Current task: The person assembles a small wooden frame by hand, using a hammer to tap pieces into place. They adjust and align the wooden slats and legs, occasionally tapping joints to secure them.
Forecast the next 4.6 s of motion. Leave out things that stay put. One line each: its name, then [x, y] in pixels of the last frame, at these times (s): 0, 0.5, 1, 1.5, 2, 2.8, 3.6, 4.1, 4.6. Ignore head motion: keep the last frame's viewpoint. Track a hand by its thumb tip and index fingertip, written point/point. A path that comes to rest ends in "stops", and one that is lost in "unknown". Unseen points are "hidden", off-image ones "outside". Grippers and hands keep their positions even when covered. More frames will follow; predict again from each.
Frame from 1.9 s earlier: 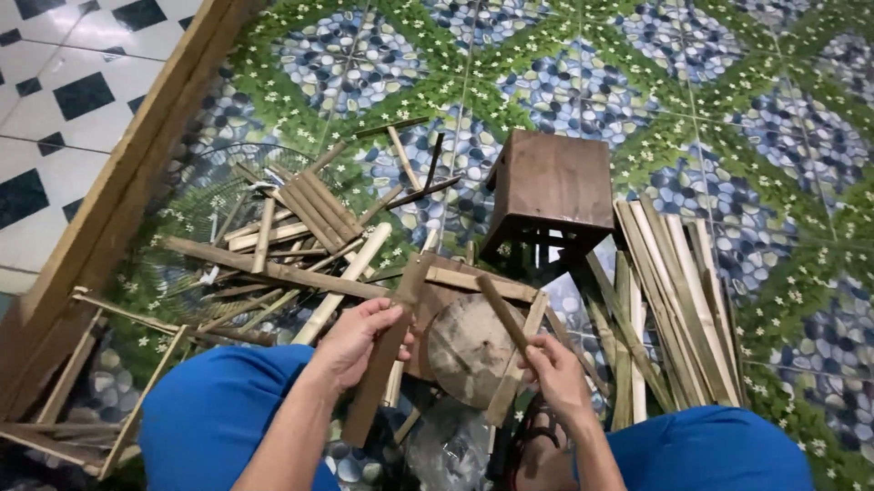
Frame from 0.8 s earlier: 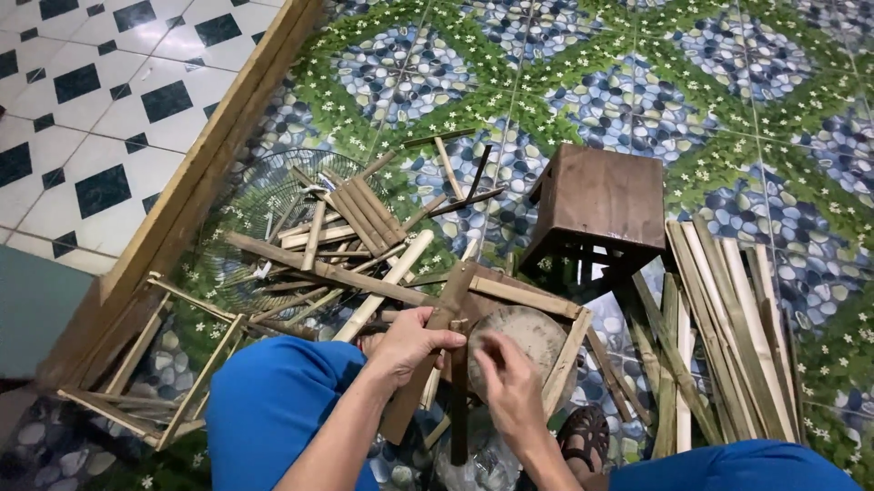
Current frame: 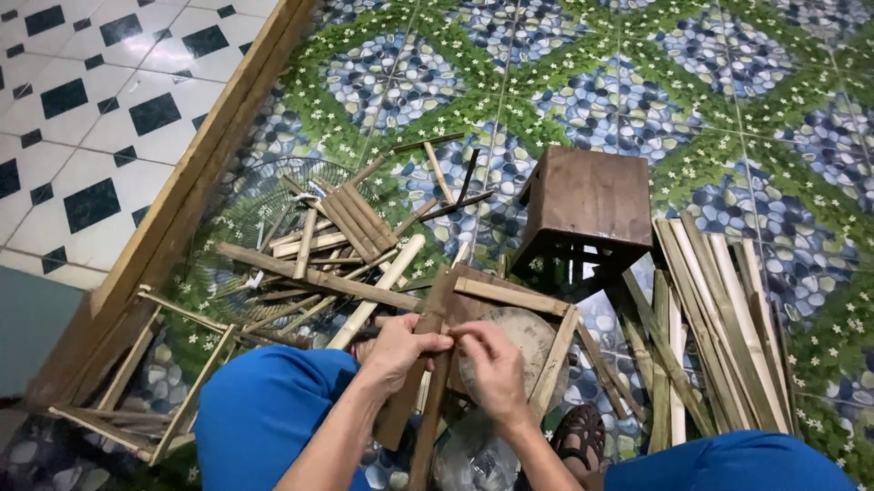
narrow bamboo slat: [430, 413] [429, 414] [422, 415] [435, 390] [446, 391] [497, 361] [485, 354] [489, 353] [482, 350]
left hand: [446, 341]/[443, 334] [452, 345]/[448, 341] [447, 350]/[452, 341] [453, 348]/[454, 347] [453, 361]/[451, 351] [416, 309]/[436, 335] [420, 353]/[408, 345] [420, 358]/[417, 348] [421, 353]/[417, 347]
right hand: [467, 341]/[455, 333] [468, 341]/[460, 336] [463, 343]/[460, 340] [498, 329]/[492, 325] [481, 338]/[463, 342] [456, 359]/[453, 340] [468, 370]/[475, 339] [461, 348]/[462, 327] [480, 349]/[498, 323]

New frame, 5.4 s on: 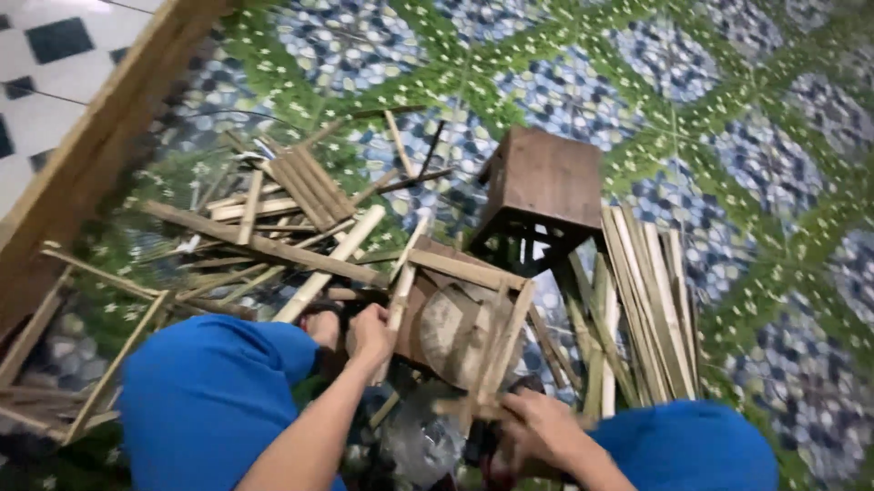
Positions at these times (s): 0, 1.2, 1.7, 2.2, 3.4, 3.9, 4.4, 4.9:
small wooden frame: [453, 319] [476, 314] [476, 314] [476, 314] [469, 335] [479, 336] stops
narrow bamboo slat: [489, 411] [590, 382] stops
wide bamboo slat: hidden [501, 298] [502, 297] [549, 267] [561, 366] [496, 359] [468, 352] [469, 352]
right hand: [506, 420]/[500, 407] [544, 331]/[545, 311] [540, 311]/[540, 295] [574, 299]/[562, 294] [582, 423]/[593, 393] [533, 403]/[533, 370] [514, 381]/[514, 361] [515, 381]/[519, 363]

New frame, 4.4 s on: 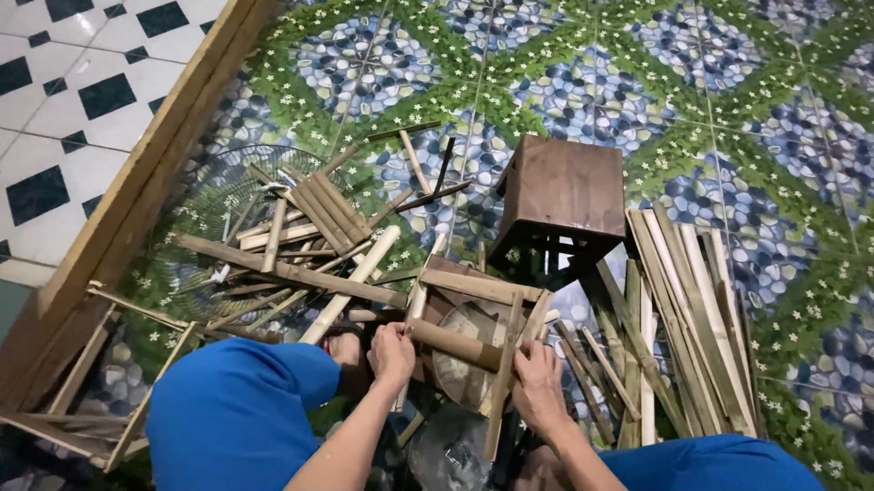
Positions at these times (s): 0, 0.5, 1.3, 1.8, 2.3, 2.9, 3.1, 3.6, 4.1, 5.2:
small wooden frame: [471, 334] [473, 336] [471, 324] [474, 328] [462, 332] [453, 329] [452, 332] [455, 329] [462, 329] [517, 260]
wide bamboo slat: [464, 348] [465, 348] [479, 355] [472, 362] [432, 359] [452, 363] [451, 360] [455, 354] [458, 356] hidden
left hand: [404, 337]/[406, 332] [405, 342]/[407, 337] [425, 334]/[422, 327] [466, 371]/[482, 348] [442, 371]/[457, 342] [446, 372]/[460, 357] stops
right hand: [511, 374]/[510, 354] [511, 374]/[514, 356] [523, 375]/[539, 357] [548, 338]/[554, 335] [536, 322]/[541, 299] [522, 319]/[525, 299] [528, 323]/[546, 306] [513, 385]/[534, 362] [517, 387]/[530, 365] unknown

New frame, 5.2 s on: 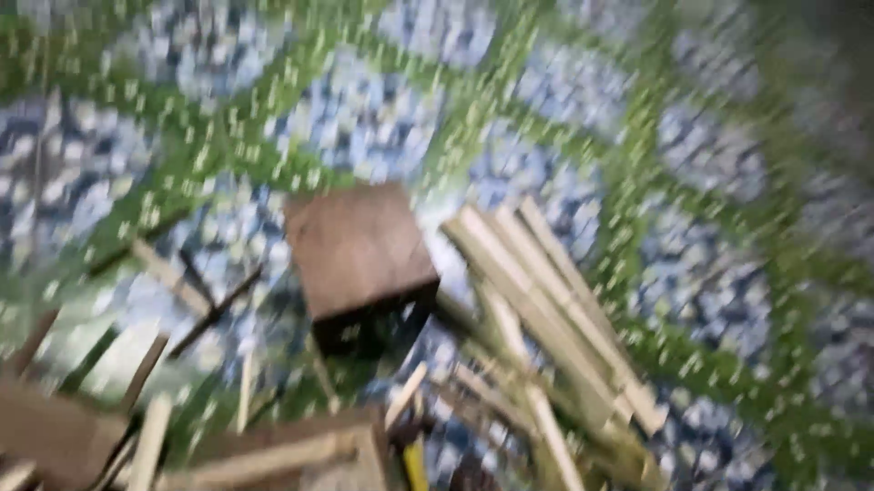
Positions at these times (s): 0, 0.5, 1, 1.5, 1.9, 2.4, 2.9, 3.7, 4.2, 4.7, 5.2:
small wooden frame: [294, 466] [294, 466] outside outside outside outside outside outside outside outside outside

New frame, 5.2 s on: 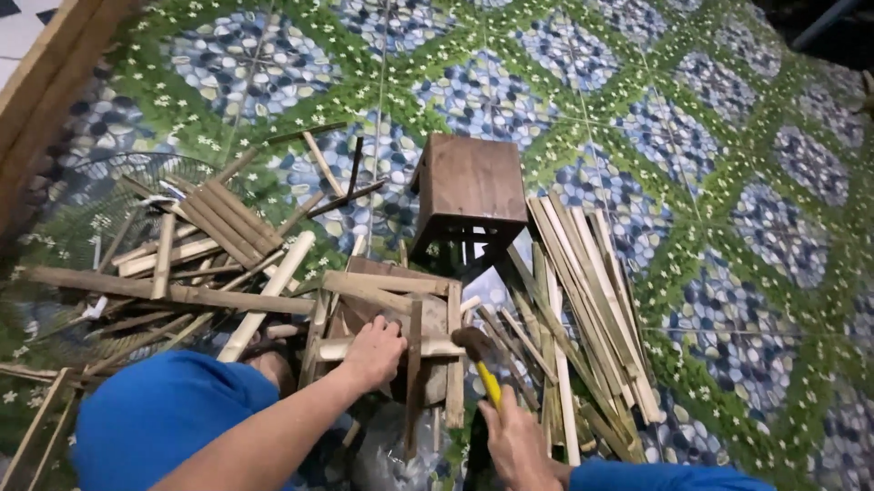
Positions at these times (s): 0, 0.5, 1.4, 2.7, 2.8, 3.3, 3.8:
left hand: [392, 358]/[397, 352] [391, 356]/[395, 349] [387, 356]/[389, 351] [307, 346]/[312, 337] [307, 347]/[313, 337] [310, 343]/[312, 330] [326, 351]/[329, 332]
right hand: [489, 414]/[500, 409] [498, 408]/[504, 409] [486, 395]/[494, 392] [451, 342]/[467, 334] [450, 344]/[463, 336] [456, 347]/[459, 341] [472, 341]/[472, 328]

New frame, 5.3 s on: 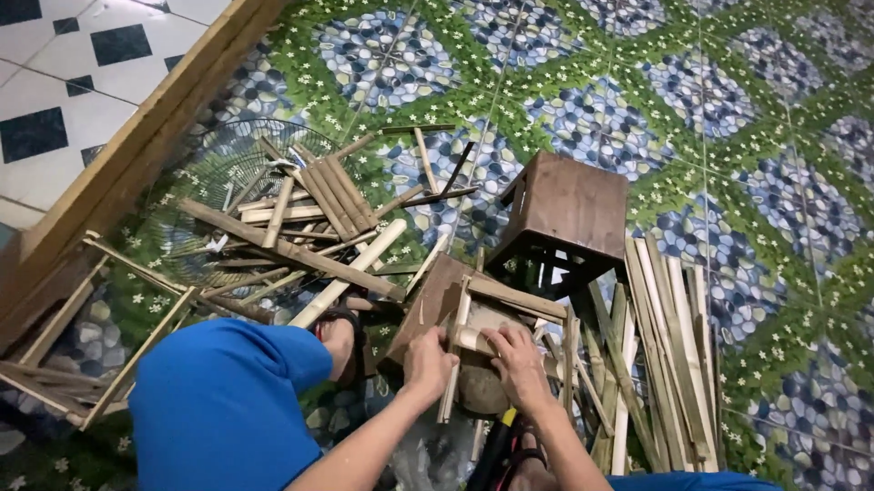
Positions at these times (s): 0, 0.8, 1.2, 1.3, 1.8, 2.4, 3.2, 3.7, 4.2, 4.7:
left hand: [449, 362]/[448, 340] [447, 346]/[446, 338] [449, 341]/[460, 340] [450, 340]/[458, 346] [456, 353]/[463, 355] [454, 352]/[463, 352] [453, 350]/[462, 348] [457, 343]/[463, 351] [447, 352]/[451, 350] [448, 357]/[454, 350]
right hand: [497, 363]/[483, 333] [492, 364]/[485, 331] [470, 362]/[471, 354] [463, 367]/[461, 358] [466, 350]/[464, 350] [463, 351]/[466, 346] [463, 349]/[466, 344] [666, 381]/[665, 374] [492, 365]/[488, 331] [487, 367]/[482, 333]

